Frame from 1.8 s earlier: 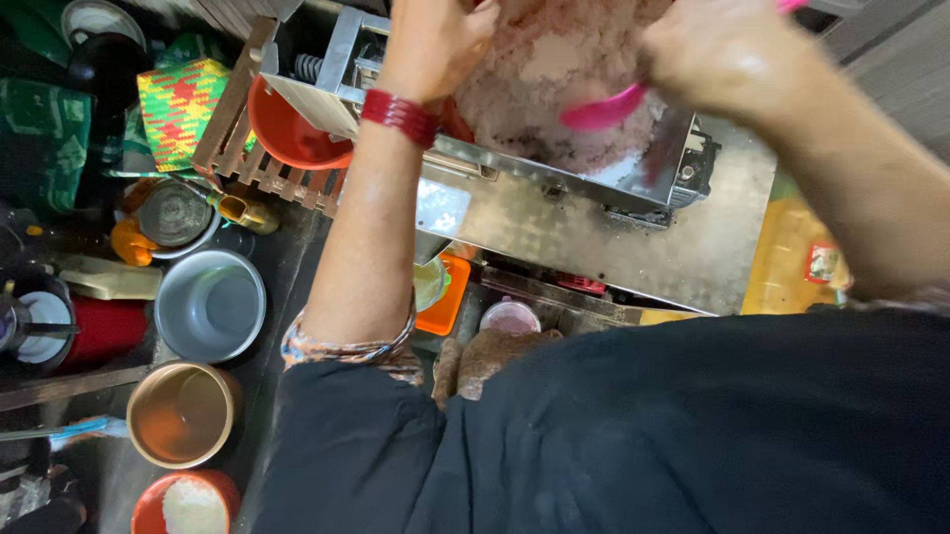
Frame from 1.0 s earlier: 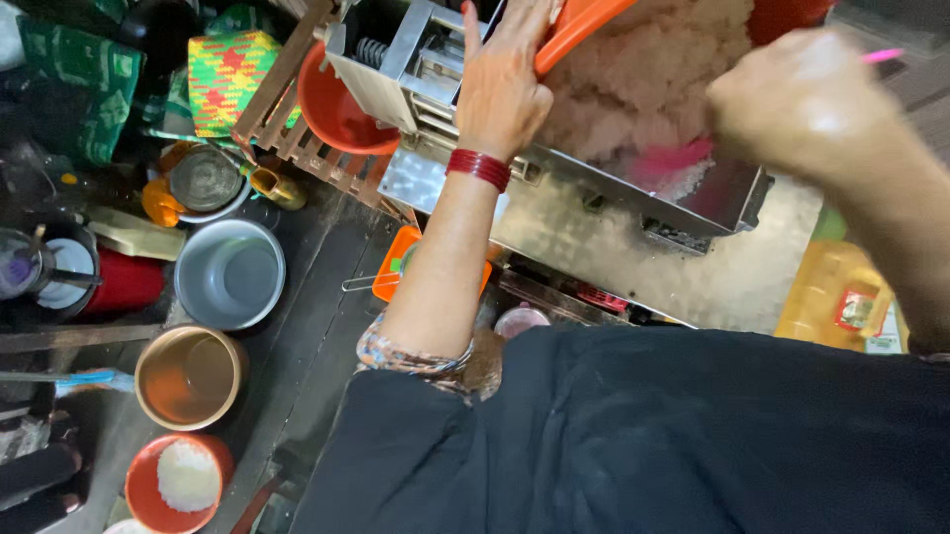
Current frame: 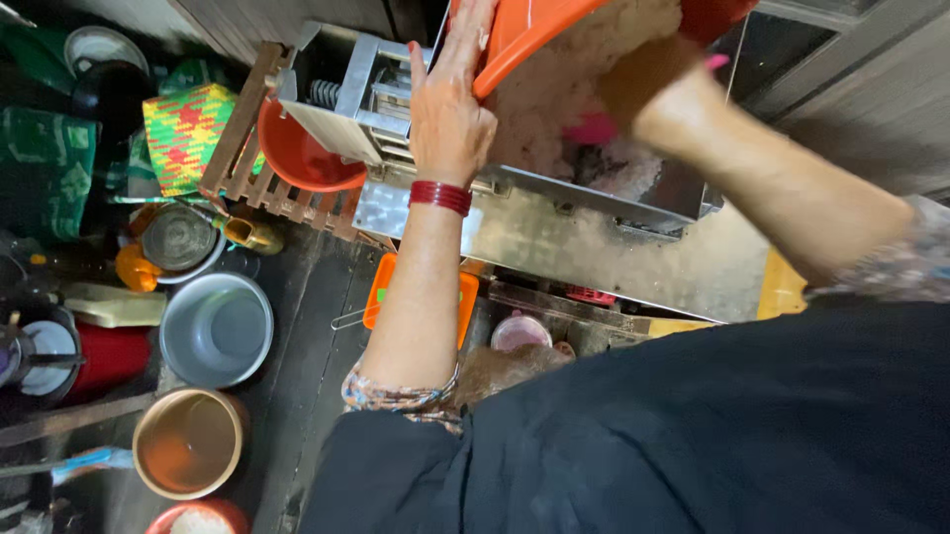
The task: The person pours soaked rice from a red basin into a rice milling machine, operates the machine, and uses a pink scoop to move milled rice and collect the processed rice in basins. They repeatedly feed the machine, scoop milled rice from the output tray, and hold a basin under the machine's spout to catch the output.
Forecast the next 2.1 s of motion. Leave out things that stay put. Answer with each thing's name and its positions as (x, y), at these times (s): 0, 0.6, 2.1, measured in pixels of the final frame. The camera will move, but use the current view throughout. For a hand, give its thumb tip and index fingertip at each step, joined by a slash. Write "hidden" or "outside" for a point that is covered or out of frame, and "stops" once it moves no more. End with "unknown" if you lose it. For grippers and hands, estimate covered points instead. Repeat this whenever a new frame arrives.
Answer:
pink plastic scoop: (597, 129) (628, 124) (619, 113)
left hand: (465, 94)/outside (461, 88)/outside (465, 71)/outside
right hand: (623, 101)/(629, 97) (683, 104)/(686, 90) (643, 101)/(646, 91)

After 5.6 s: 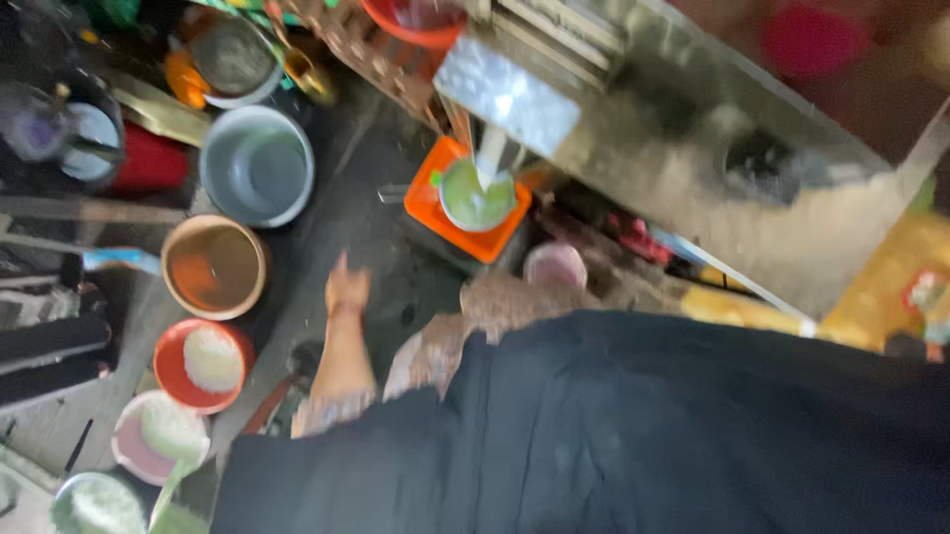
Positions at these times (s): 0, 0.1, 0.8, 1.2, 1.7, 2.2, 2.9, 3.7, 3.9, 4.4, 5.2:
large red plastic basin: hidden outside outside outside outside outside outside outside (327, 162) (379, 256) (243, 18)
pink plastic scoop: hidden (842, 33) outside (797, 1) (772, 23) (765, 26) (790, 8) outside outside outside outside
left hand: (370, 262)/(340, 241) (360, 302)/(333, 283) (383, 281)/(360, 251) (390, 282)/(367, 252) (390, 252)/(371, 222) (695, 40)/outside outside (294, 127)/(245, 92) (320, 254)/(299, 236) (365, 304)/(349, 293) (266, 174)/(213, 143)

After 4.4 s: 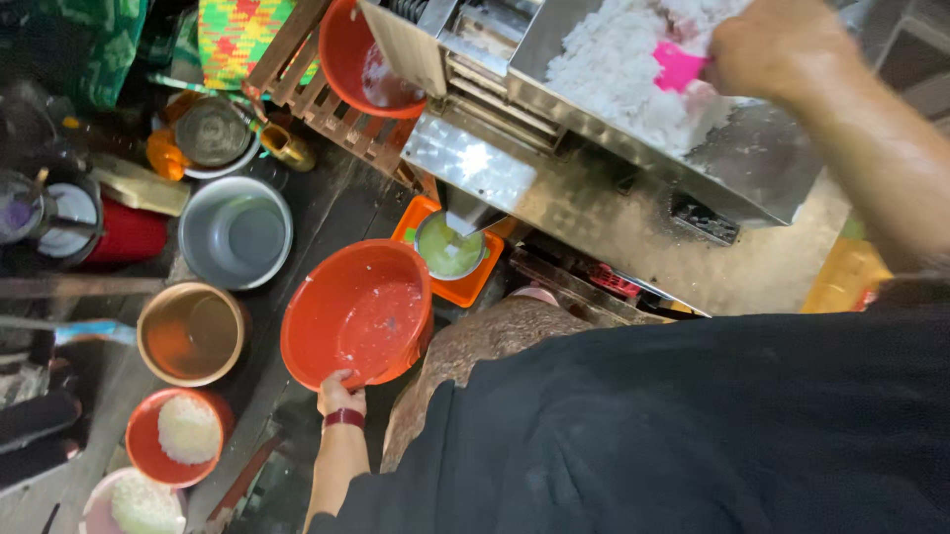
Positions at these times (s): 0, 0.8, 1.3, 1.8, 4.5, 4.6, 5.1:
large red plastic basin: (359, 313) (222, 110) outside (612, 38) hidden hidden hidden
pink plastic scoop: (678, 67) (709, 24) hidden hidden (703, 107) (666, 97) (681, 94)
left hand: (347, 362)/(331, 352) (245, 247)/(193, 222) (499, 1)/outside (510, 47)/outside (583, 7)/outside (576, 20)/outside (546, 30)/outside
right hand: (721, 67)/(731, 55) (755, 58)/(788, 43) unknown

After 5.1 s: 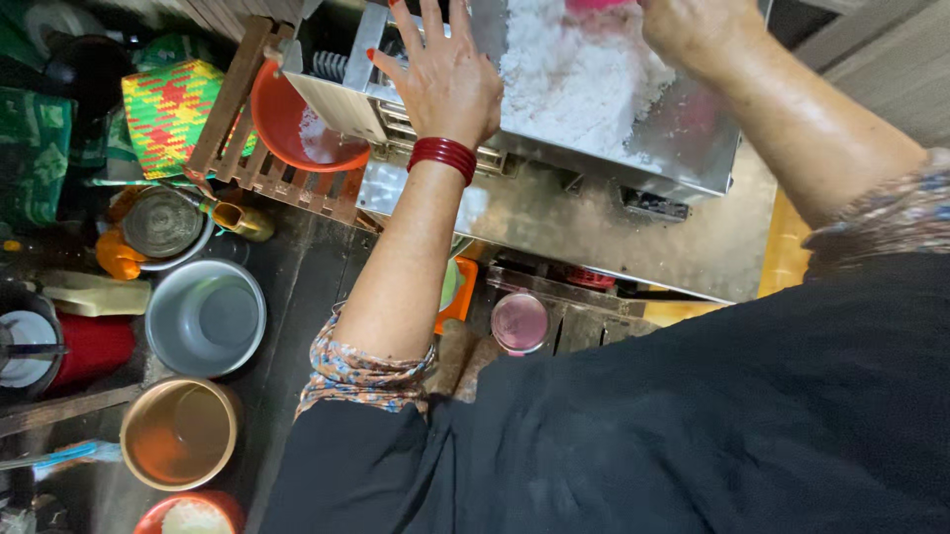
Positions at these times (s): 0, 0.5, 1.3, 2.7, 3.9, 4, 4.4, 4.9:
pink plastic scoop: (607, 93) (621, 87) (665, 9) hidden (689, 136) (685, 145) (673, 166) (676, 145)
green strainer with wire handle: (448, 285) (448, 285) (448, 285) (428, 282) (421, 284) stops
left hand: (470, 64)/outside (475, 58)/outside (572, 111)/(573, 62) (405, 268)/(404, 250) (458, 98)/(478, 106) (458, 114)/(489, 120) (464, 133)/(490, 142) (472, 134)/(480, 142)

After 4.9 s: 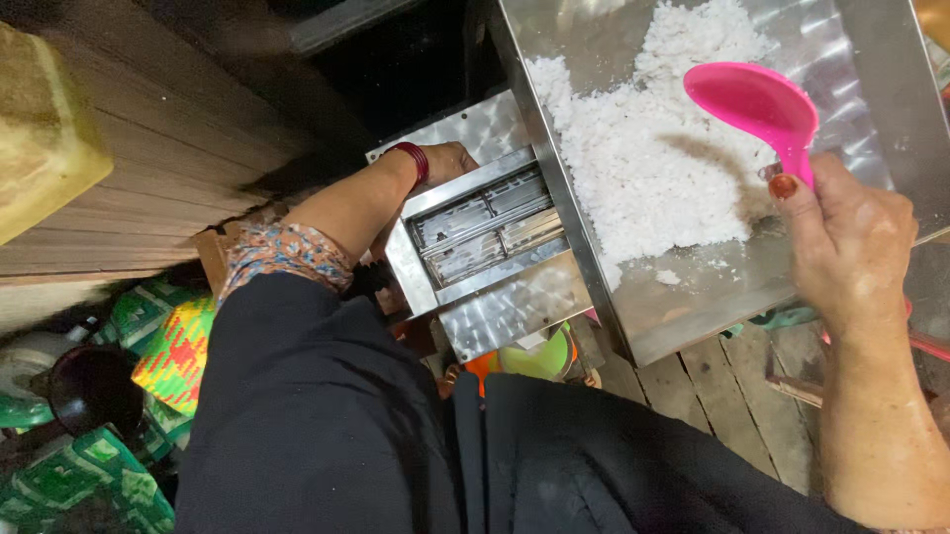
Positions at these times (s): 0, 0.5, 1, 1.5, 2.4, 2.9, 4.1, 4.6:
pink plastic scoop: (760, 108) (755, 132) (758, 134) (770, 143) (601, 439) (483, 385) stops
left hand: (474, 192)/(482, 190) (462, 151)/(477, 153) (487, 156)/(484, 140) (477, 163)/(507, 137) (462, 138)/(469, 92) (477, 155)/(507, 136) (490, 153)/(490, 69) (481, 173)/(486, 161)
right hand: (780, 175)/(795, 188) (774, 158)/(791, 175) (782, 139)/(791, 153) (786, 134)/(788, 138) (589, 335)/(589, 318) (524, 276)/(535, 253) (505, 159)/(508, 161) (527, 180)/(526, 170)

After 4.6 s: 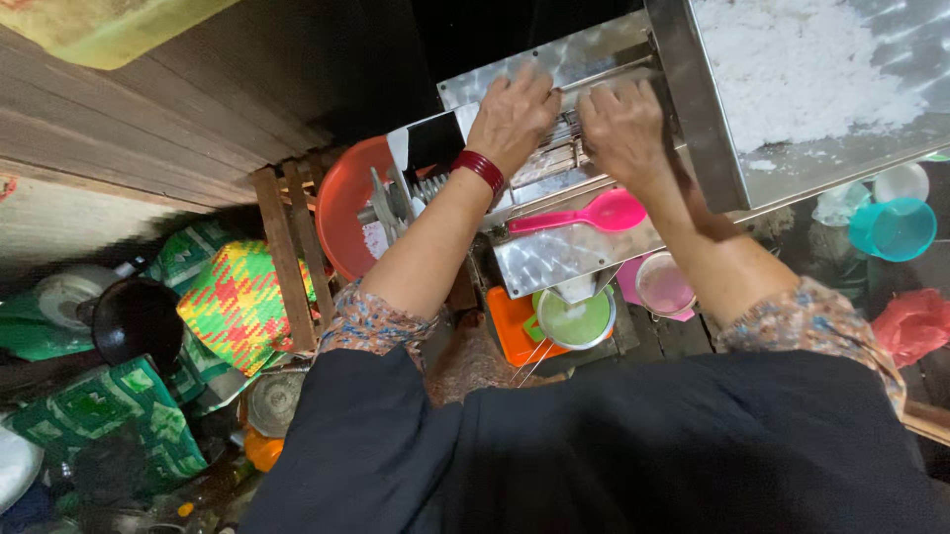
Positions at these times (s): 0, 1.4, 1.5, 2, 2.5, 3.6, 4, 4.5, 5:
clear plastic cover sheet: (572, 131) (614, 143) (619, 121) (610, 90) (616, 119) (572, 89) (549, 93) (567, 72) (584, 75)
left hand: (543, 112)/(550, 101) (563, 161)/(568, 153) (561, 112)/(560, 116) (557, 77)/(550, 80) (556, 116)/(552, 119) (572, 59)/(553, 70) (580, 60)/(581, 77) (526, 67)/(523, 75) (541, 52)/(548, 50)
right hand: (588, 124)/(589, 113) (658, 202)/(632, 170) (643, 199)/(629, 167) (601, 146)/(619, 115) (598, 170)/(599, 144) (606, 134)/(597, 122) (589, 84)/(586, 65) (552, 130)/(590, 63) (581, 116)/(621, 55)

